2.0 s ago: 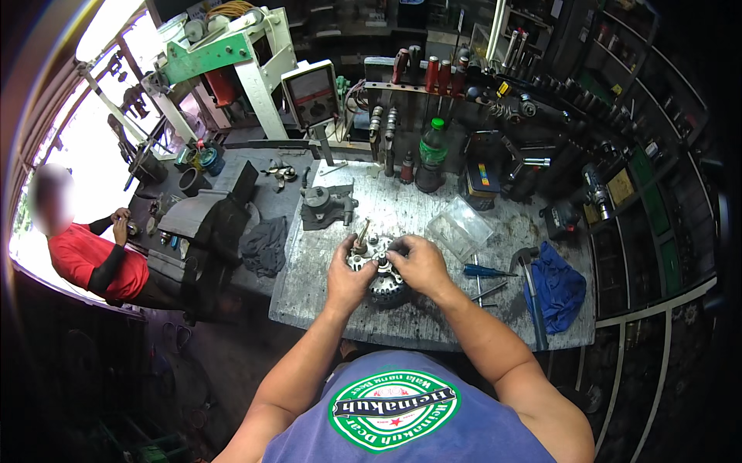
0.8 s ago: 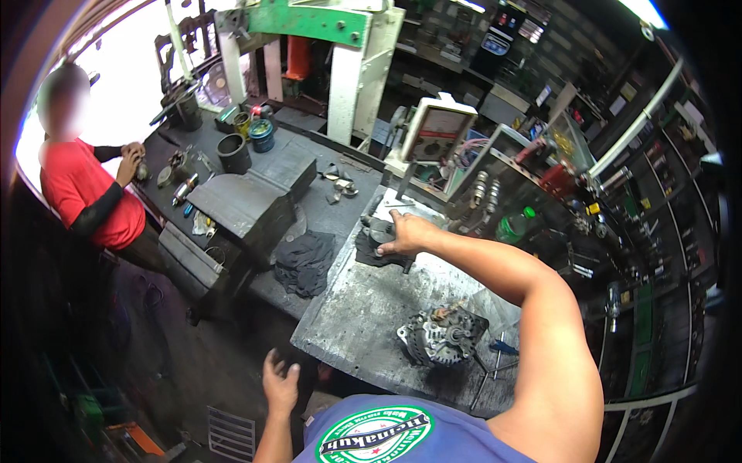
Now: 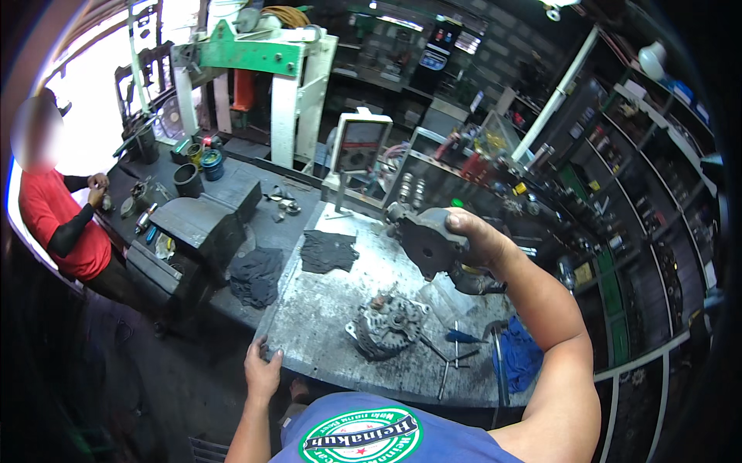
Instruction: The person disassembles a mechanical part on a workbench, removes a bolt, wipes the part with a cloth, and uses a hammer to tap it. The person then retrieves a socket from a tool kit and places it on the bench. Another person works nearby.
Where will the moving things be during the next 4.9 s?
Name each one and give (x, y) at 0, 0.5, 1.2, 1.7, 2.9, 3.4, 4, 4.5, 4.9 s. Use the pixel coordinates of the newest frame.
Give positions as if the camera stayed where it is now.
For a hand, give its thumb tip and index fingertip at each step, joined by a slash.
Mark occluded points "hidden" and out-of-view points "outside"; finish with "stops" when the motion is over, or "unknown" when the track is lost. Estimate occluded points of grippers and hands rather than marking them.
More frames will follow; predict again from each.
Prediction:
round gray vacuum pump with hoses: (431, 237) (410, 305) (400, 318) (396, 316) (398, 308) (396, 317) stops
left hand: (279, 353)/(265, 337) (350, 367)/(339, 342) (385, 352)/(357, 304) (385, 349)/(363, 301) stops
right hand: (449, 221)/(414, 232) (416, 329)/(408, 279) (422, 325)/(393, 302) (414, 330)/(396, 301) (408, 335)/(417, 292) (416, 322)/(401, 299) (416, 317)/(398, 299) (418, 331)/(399, 298) (416, 334)/(400, 299)

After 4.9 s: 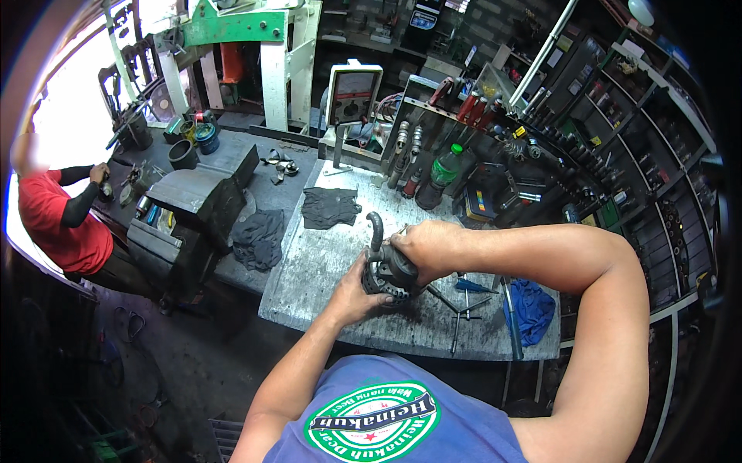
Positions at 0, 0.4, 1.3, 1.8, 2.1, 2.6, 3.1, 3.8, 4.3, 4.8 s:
round gray vacuum pump with hoses: (398, 263) (396, 264) (370, 288) (385, 279) (389, 274) (391, 274) (389, 281) (381, 283) (376, 267) (382, 261)
left hand: (389, 300)/(368, 250) (381, 292)/(360, 257) (370, 294)/(360, 280) (374, 295)/(365, 278) (382, 292)/(372, 272) (380, 294)/(372, 274) (378, 292)/(367, 279) (372, 289)/(363, 279) (355, 261)/(350, 244) (366, 284)/(361, 264)
right hand: (424, 281)/(405, 245) (409, 271)/(400, 233) (402, 302)/(415, 288) (413, 289)/(427, 245) (405, 290)/(401, 241) (408, 289)/(401, 243) (405, 291)/(405, 242) (400, 290)/(406, 242) (441, 254)/(434, 246) (438, 259)/(429, 251)

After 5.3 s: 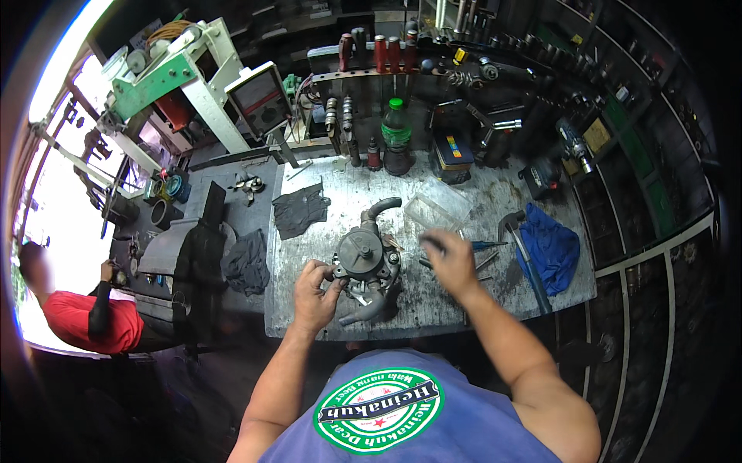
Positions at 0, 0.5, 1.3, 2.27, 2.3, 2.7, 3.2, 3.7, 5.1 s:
left hand: (345, 281)/(335, 273) (345, 281)/(338, 269) (339, 285)/(329, 276) (349, 280)/(341, 268) (350, 281)/(343, 268) (323, 315)/(316, 307) (298, 312)/(278, 297) (320, 304)/(312, 296) (374, 239)/(374, 206)
right hand: (423, 244)/(423, 234) (389, 275)/(388, 265) (381, 280)/(380, 267) (448, 224)/(446, 221) (448, 224)/(445, 221) (442, 226)/(441, 222) (450, 217)/(444, 209) (417, 270)/(412, 253) (432, 200)/(441, 185)

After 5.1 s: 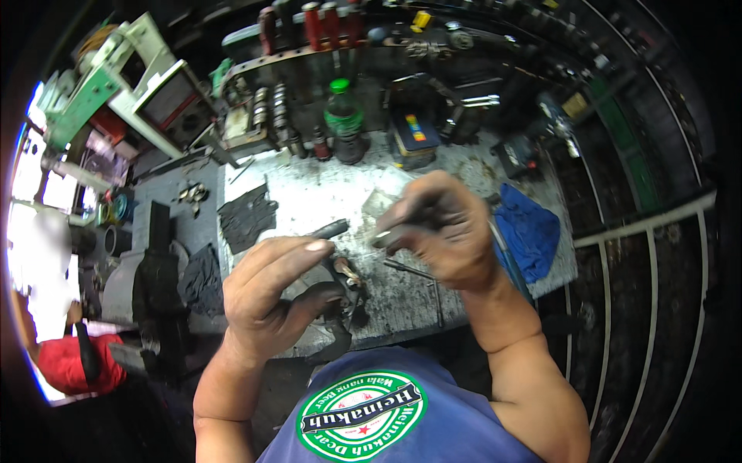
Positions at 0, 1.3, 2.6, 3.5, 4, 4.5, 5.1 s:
silver alternator body: (339, 295) (327, 303) (344, 318) (341, 325) stops
round gray vacuum pump with hoses: (307, 278) (314, 288) (334, 318) (329, 333) (328, 329) (328, 334) (329, 335)
blue-handled screwdriver: hidden (429, 243) (353, 344) hidden hidden hidden hidden
left hand: (322, 283)/(314, 250) (300, 266)/(304, 257) (335, 298)/(339, 282) (331, 294)/(319, 265) (335, 299)/(331, 270) (344, 307)/(333, 282) (330, 300)/(323, 284)
right hand: (390, 237)/(401, 214) (439, 249)/(438, 231) (343, 303)/(331, 263) (314, 345)/(302, 294) (302, 320)/(330, 269) (306, 361)/(310, 324) (307, 353)/(298, 300)

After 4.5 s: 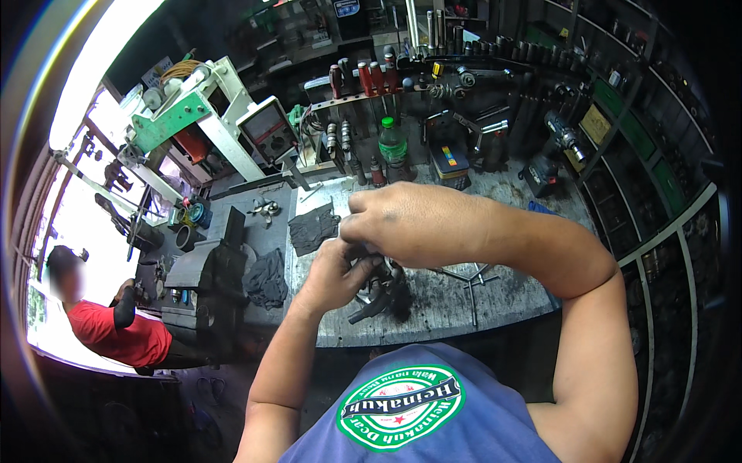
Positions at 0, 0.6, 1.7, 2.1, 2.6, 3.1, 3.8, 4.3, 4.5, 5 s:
round gray vacuum pump with hoses: (369, 269) (368, 277) (377, 257) (376, 258) (374, 262) (377, 261) (375, 251) (373, 257) (371, 259) (368, 261)
blue-handled screwdriver: hidden hidden (392, 253) (391, 248) (394, 233) (407, 228) (350, 240) (342, 248) (339, 252) (331, 260)
left hand: (384, 263)/(378, 244) (374, 262)/(371, 249) (392, 270)/(363, 237) (390, 271)/(364, 238) (389, 276)/(367, 241) (393, 275)/(368, 243) (365, 275)/(359, 268) (365, 274)/(360, 269) (366, 274)/(360, 270) (360, 271)/(354, 263)
right hand: (349, 259)/(357, 243) (351, 265)/(351, 230) (399, 233)/(396, 216) (390, 226)/(388, 226) (382, 249)/(386, 254) (389, 219)/(397, 234) (337, 206)/(347, 217) (324, 231)/(337, 237) (319, 235)/(333, 242) (346, 261)/(332, 239)

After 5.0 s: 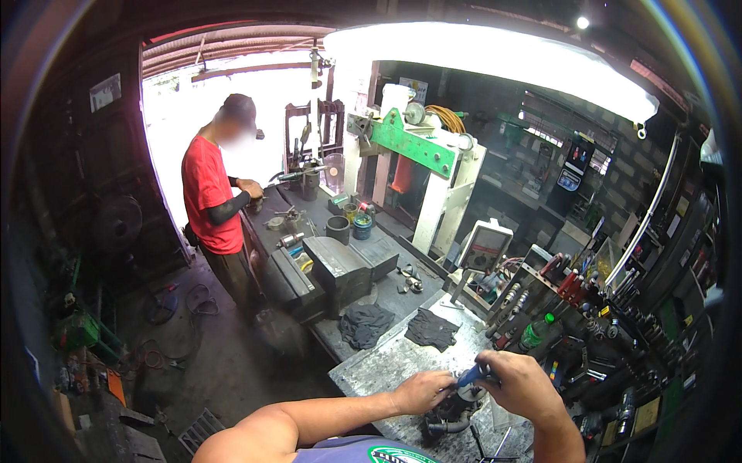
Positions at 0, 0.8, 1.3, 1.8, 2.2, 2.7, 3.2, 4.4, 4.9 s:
blue-handled screwdriver: (470, 376) (478, 367) (478, 370) (479, 373) (468, 380) (485, 375) (498, 398) (488, 405) (524, 375)
left hand: (452, 392)/(454, 384) (459, 382)/(475, 359) (460, 383)/(475, 360) (455, 388)/(471, 366) (452, 397)/(474, 369) (453, 413)/(466, 376) (461, 408)/(480, 369) (455, 403)/(472, 378) (440, 405)/(446, 377)
right hand: (476, 385)/(485, 367) (471, 374)/(484, 357) (470, 371)/(490, 360) (469, 376)/(488, 371) (470, 378)/(479, 367) (481, 373)/(491, 361) (510, 378)/(502, 388) (473, 413)/(473, 414) (555, 364)/(530, 373)

